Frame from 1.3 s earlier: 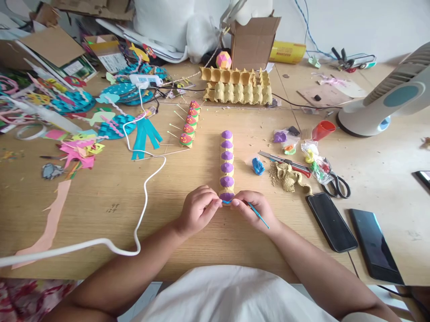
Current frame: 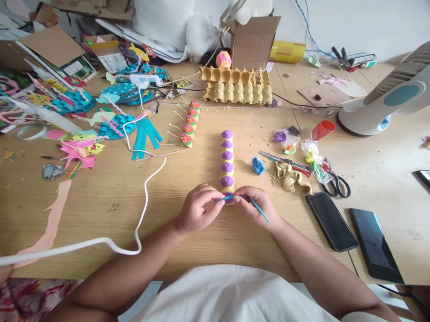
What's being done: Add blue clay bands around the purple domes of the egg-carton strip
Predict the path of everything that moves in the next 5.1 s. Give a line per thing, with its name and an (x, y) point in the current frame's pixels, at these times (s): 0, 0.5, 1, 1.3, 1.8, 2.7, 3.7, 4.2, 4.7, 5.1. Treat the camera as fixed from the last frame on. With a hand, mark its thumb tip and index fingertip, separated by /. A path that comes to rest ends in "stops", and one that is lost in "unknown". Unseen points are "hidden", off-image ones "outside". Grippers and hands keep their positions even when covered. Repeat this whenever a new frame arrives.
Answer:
thin blue sculpting tool: (259, 209) (254, 212) (251, 213) (251, 212) (251, 211) (251, 204) (251, 197) (255, 195) stops
left hand: (222, 200)/(225, 201) (224, 207)/(219, 210) (223, 206)/(217, 209) (223, 206)/(216, 208) (225, 206)/(216, 206) (221, 205)/(223, 204) (222, 200)/(219, 198) (221, 197)/(221, 197) (218, 188)/(215, 188) (225, 197)/(223, 200)
right hand: (233, 197)/(231, 201) (233, 205)/(232, 208) (232, 206)/(235, 207) (232, 205)/(236, 207) (232, 204)/(237, 206) (235, 207)/(243, 200) (231, 200)/(245, 195) (235, 199)/(247, 194) stops

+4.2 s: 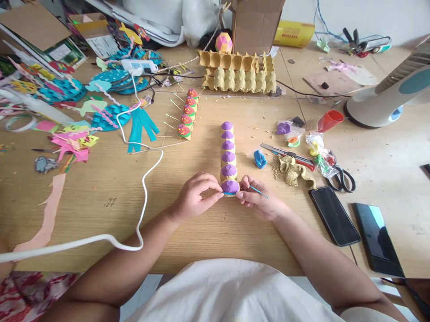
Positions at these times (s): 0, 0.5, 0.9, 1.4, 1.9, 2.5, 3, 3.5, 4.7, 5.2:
left hand: (222, 192)/(221, 193) (218, 183)/(216, 183) (225, 192)/(224, 195) (223, 189)/(225, 191) stops
right hand: (236, 195)/(249, 189) (238, 193)/(250, 188) (238, 194)/(248, 188) (238, 194)/(248, 188) (238, 194)/(248, 188) (240, 191)/(249, 188) (240, 185)/(248, 187) stops

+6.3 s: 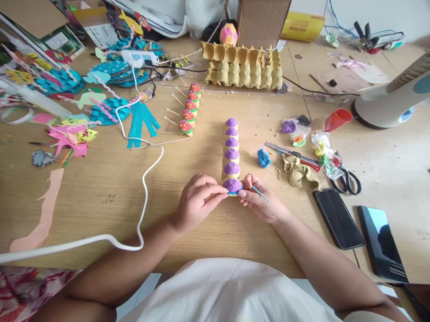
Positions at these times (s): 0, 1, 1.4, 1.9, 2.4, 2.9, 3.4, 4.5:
thin blue sculpting tool: (259, 193) (261, 192) (258, 195) (258, 195) (259, 194) (267, 190) (261, 204) (264, 201)
left hand: (224, 193)/(226, 192) (222, 186)/(218, 192) (230, 194)/(231, 194) (228, 192)/(228, 196) (227, 190)/(228, 191) (221, 178)/(227, 184) (220, 179)/(228, 183) (222, 185)/(230, 187)
right hand: (239, 193)/(250, 189) (242, 192)/(250, 188) (237, 194)/(249, 190) (237, 195)/(248, 190) (238, 193)/(248, 189) (250, 176)/(244, 186) (241, 200)/(244, 199) (243, 198)/(245, 199)

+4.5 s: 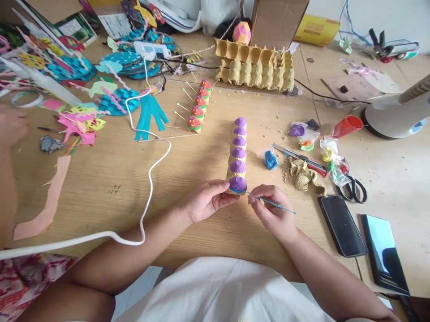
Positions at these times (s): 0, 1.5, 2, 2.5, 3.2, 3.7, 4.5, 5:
thin blue sculpting tool: (271, 203) (268, 224) (266, 224) (265, 224) (262, 229) (265, 231) (275, 191) (267, 192)
right hand: (250, 198)/(252, 199) (248, 202)/(239, 198) (247, 203)/(238, 198) (247, 203)/(239, 198) (247, 203)/(239, 201) (245, 204)/(240, 204) (261, 184)/(261, 188) (245, 194)/(259, 193)

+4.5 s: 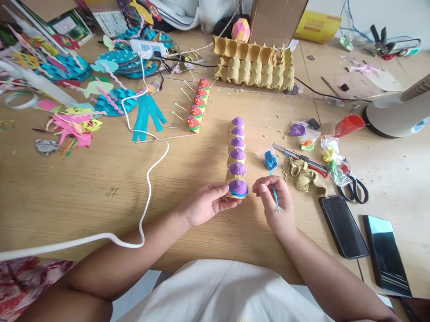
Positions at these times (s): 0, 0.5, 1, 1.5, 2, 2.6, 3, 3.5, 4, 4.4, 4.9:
thin blue sculpting tool: (275, 193) (267, 194) (266, 195) (266, 195) (266, 195) (266, 194) (266, 195) (264, 196) (262, 199) (265, 197) (267, 196)
left hand: (229, 185)/(236, 190) (233, 190)/(237, 195) (234, 192)/(236, 200) (232, 188)/(236, 196) (230, 186)/(235, 198) (233, 190)/(238, 196) (234, 192)/(236, 200) (237, 201)/(234, 199) (235, 196)/(230, 201) (226, 181)/(229, 196) (229, 185)/(231, 199)
right hand: (261, 186)/(261, 190) (245, 196)/(259, 194) (243, 195)/(258, 196) (244, 194)/(258, 196) (243, 194)/(257, 196) (245, 193)/(258, 195) (243, 194)/(257, 196) (244, 196)/(257, 197) (240, 198)/(255, 200) (243, 199)/(257, 199) (245, 196)/(258, 198)

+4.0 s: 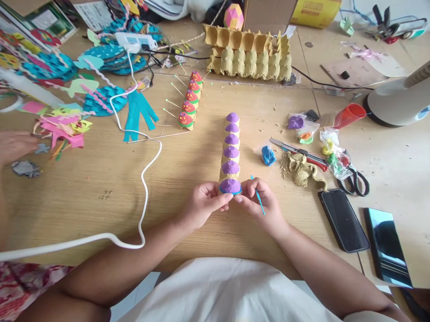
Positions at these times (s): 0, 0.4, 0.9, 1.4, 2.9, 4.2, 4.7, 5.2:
left hand: (232, 194)/(227, 199) (221, 179)/(226, 195) (224, 183)/(227, 197) stops
right hand: (236, 196)/(252, 198) (239, 197)/(254, 196) (242, 194)/(255, 195) (243, 194)/(255, 194) (247, 187)/(256, 192) (240, 194)/(254, 193) (240, 198)/(255, 193) (243, 191)/(255, 194)

